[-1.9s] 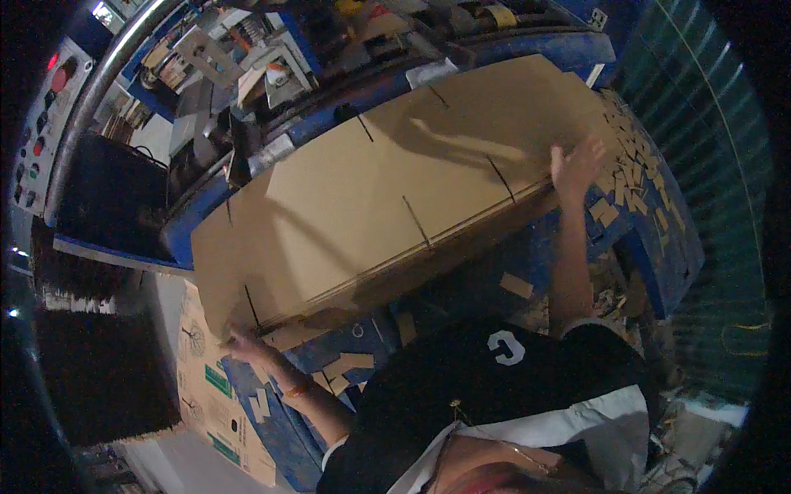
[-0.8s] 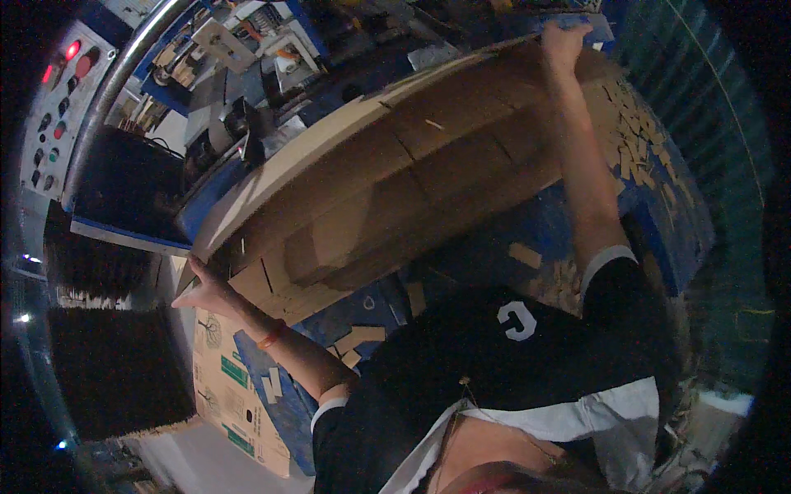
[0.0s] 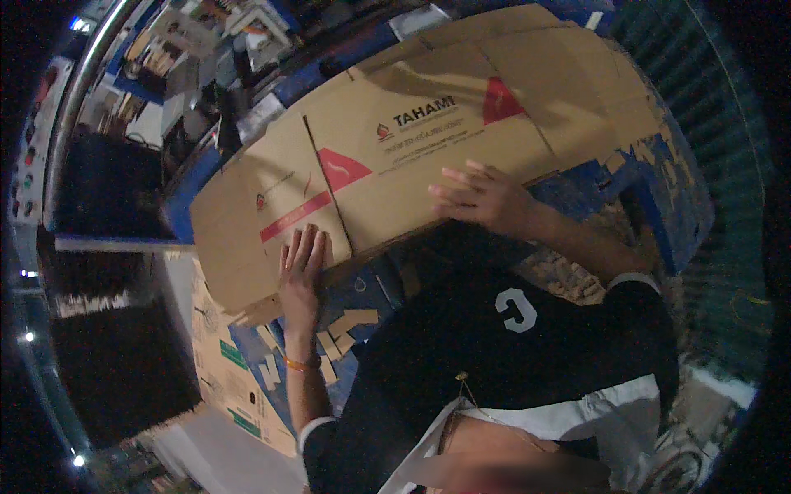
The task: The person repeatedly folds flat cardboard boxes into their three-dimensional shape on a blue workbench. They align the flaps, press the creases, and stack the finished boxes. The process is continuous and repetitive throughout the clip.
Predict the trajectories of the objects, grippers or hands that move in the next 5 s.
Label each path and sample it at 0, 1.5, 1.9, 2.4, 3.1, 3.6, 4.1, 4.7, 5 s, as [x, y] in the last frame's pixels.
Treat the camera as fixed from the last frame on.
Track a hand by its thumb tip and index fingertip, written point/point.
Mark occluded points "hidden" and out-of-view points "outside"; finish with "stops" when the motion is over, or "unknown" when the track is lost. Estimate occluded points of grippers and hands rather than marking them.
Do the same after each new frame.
printed cardboard box blank: [389, 161] [371, 93] [325, 105] [415, 122] [341, 165] [302, 112] [264, 87] [264, 87] hidden
printed cardboard box blank: [556, 93] [556, 93] [556, 93] [556, 93] [556, 93] [556, 93] [332, 182] [328, 152] [332, 214]
left hand: [321, 261]/[324, 231] [262, 260]/[248, 238] [256, 266]/[249, 254] [307, 261]/[297, 224] [309, 245]/[316, 207] [278, 142]/[269, 115] [245, 278]/[218, 292] [220, 288]/[210, 297] [251, 287]/[239, 280]
right hand: [464, 210]/[440, 205] [383, 220]/[382, 215] [300, 288]/[274, 281] [493, 179]/[480, 154] [478, 166]/[463, 131] [435, 84]/[423, 64] [591, 83]/[601, 70] [613, 33]/[622, 26] [630, 118]/[642, 88]

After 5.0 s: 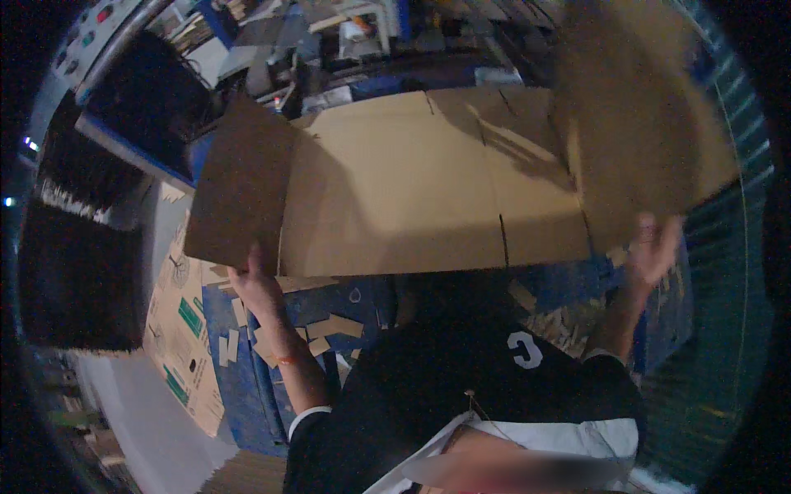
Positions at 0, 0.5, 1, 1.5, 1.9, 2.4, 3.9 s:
printed cardboard box blank: [426, 185] [448, 179] [427, 174] [424, 116] [428, 51] hidden hidden
printed cardboard box blank: hidden [254, 197] [254, 197] [254, 197] [254, 197] [457, 154] [468, 161]
left hand: [254, 247]/[243, 237] [338, 259]/[353, 232] [344, 256]/[355, 227] [332, 180]/[330, 146] [337, 129]/[315, 93] [259, 237]/[227, 232] [220, 254]/[214, 250]
right hand: [644, 209]/[661, 186] [476, 252]/[472, 231] [479, 253]/[474, 232] [472, 170]/[456, 149] [439, 87]/[445, 65] [592, 184]/[621, 187] [669, 161]/[684, 150]

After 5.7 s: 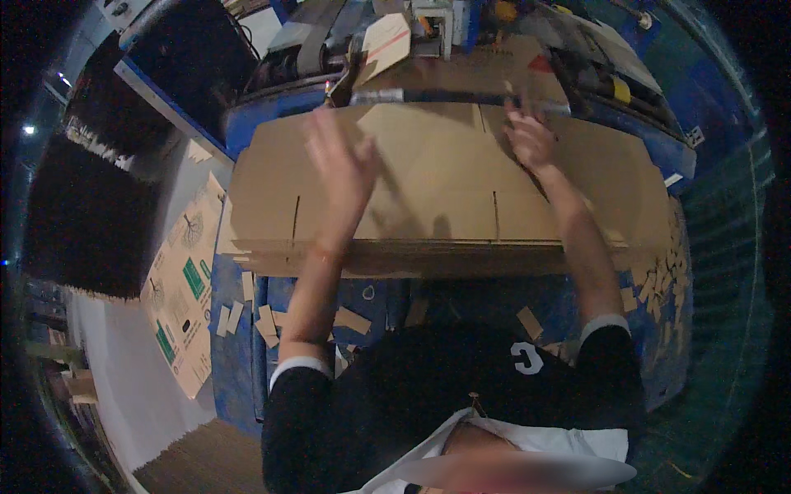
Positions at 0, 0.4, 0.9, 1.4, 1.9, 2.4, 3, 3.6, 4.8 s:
printed cardboard box blank: [439, 175] [459, 180] [466, 182] [470, 205] [466, 107] [451, 39] hidden hidden hidden
printed cardboard box blank: hidden hidden hidden [437, 186] [437, 186] [437, 186] [466, 169] [465, 220] [447, 160]
left hand: [369, 138]/[331, 111] [262, 191]/[226, 209] [250, 209]/[244, 197] [373, 258]/[393, 231] [370, 135]/[375, 101] [288, 181]/[236, 200] [231, 178]/[203, 189] [316, 248]/[316, 222] [351, 152]/[342, 144]
right hand: [503, 125]/[506, 100] [620, 228]/[645, 232] [652, 216]/[668, 208] [526, 282]/[515, 264] [511, 159]/[498, 139] [567, 164]/[579, 152] [628, 210]/[651, 221] [531, 292]/[524, 273] [414, 131]/[414, 145]

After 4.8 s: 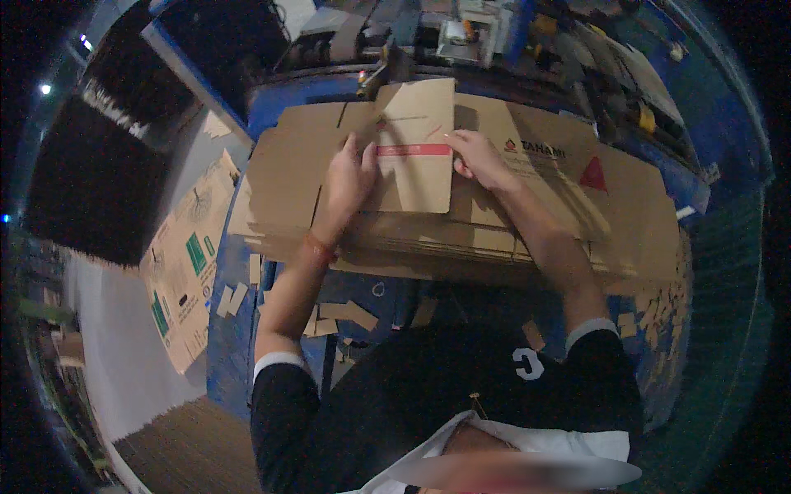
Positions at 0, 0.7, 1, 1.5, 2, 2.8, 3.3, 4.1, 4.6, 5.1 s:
printed cardboard box blank: [476, 167] [484, 163] [488, 163] [491, 109] [500, 56] hidden hidden hidden hidden hidden
printed cardboard box blank: [297, 173] [297, 173] [297, 173] [297, 173] [297, 173] [478, 175] [483, 214] [496, 133] [492, 64] hidden
printed cardboard box blank: hidden hidden hidden hidden hidden hidden [283, 172] [283, 172] [283, 172] [487, 183]
left hand: [380, 146]/[371, 137] [383, 118]/[379, 128] [398, 174]/[387, 133] [399, 116]/[413, 85] [366, 114]/[323, 91] [249, 172]/[243, 169] [324, 226]/[323, 205] [412, 143]/[431, 118] [348, 139]/[290, 130] [277, 177]/[248, 176]
right hand: [444, 133]/[442, 147] [445, 143]/[449, 149] [548, 237]/[566, 197] [568, 182]/[570, 165] [579, 174]/[589, 159] [655, 236]/[675, 244] [560, 300]/[550, 280] [530, 190]/[527, 167] [552, 154]/[562, 132] [642, 252]/[659, 253]

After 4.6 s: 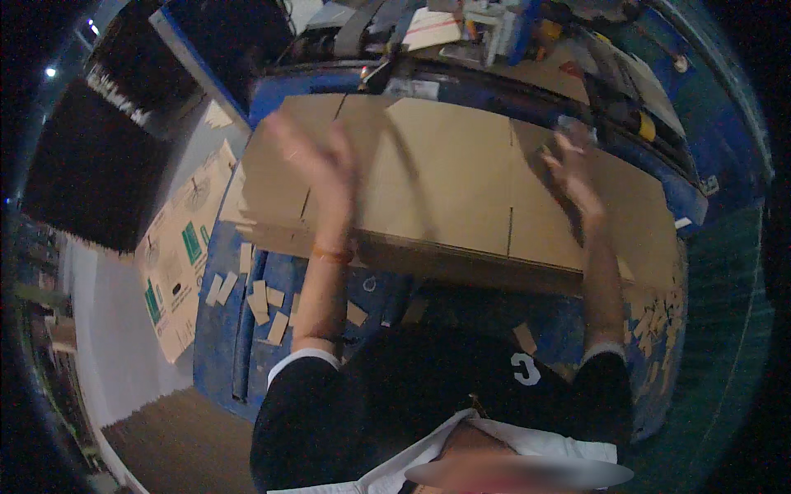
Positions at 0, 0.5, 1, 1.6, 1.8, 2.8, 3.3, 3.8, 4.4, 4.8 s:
printed cardboard box blank: [457, 173] [479, 181] [483, 171] [494, 154] [477, 178] [480, 207] [477, 199] [483, 202] [487, 155] [495, 93]
left hand: [346, 132]/[288, 120] [274, 167]/[244, 165] [245, 162]/[213, 167] [256, 173]/[228, 167] [267, 161]/[266, 151] [406, 254]/[416, 215] [371, 142]/[374, 147] [376, 146]/[376, 145] [395, 166]/[410, 127] [416, 105]/[390, 65]
right hand: [551, 157]/[563, 135] [638, 260]/[655, 262] [671, 228]/[684, 226] [693, 229]/[702, 236] [684, 239]/[698, 235] [471, 181]/[469, 184] [438, 171]/[440, 176] [515, 279]/[528, 236] [542, 230]/[543, 197] [534, 135]/[543, 116]

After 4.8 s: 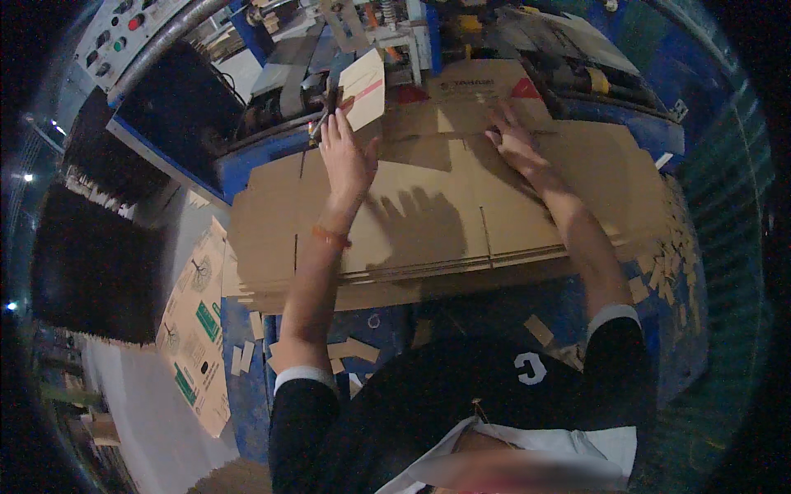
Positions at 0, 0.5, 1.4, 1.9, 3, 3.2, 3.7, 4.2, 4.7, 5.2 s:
printed cardboard box blank: [439, 105] [442, 89] hidden hidden hidden hidden hidden hidden hidden hidden
printed cardboard box blank: [433, 204] [459, 200] [465, 229] [461, 196] hidden hidden hidden hidden hidden hidden
printed cardboard box blank: hidden hidden [287, 227] [287, 227] [478, 196] [476, 194] [445, 203] [447, 220] [453, 221] [445, 136]
left hand: [367, 143]/[331, 114] [260, 243]/[230, 257] [355, 281]/[356, 253] [359, 249]/[371, 217] [256, 252]/[231, 266] [238, 247]/[218, 252] [202, 232]/[190, 225] [257, 256]/[249, 242] [370, 285]/[390, 259] [358, 173]/[365, 140]
right hand: [489, 132]/[491, 110] [614, 225]/[635, 224] [527, 298]/[510, 284] [513, 257]/[499, 240] [600, 214]/[631, 211] [610, 200]/[631, 198] [644, 199]/[670, 205] [620, 232]/[638, 214] [504, 298]/[493, 274] [487, 180]/[488, 145]

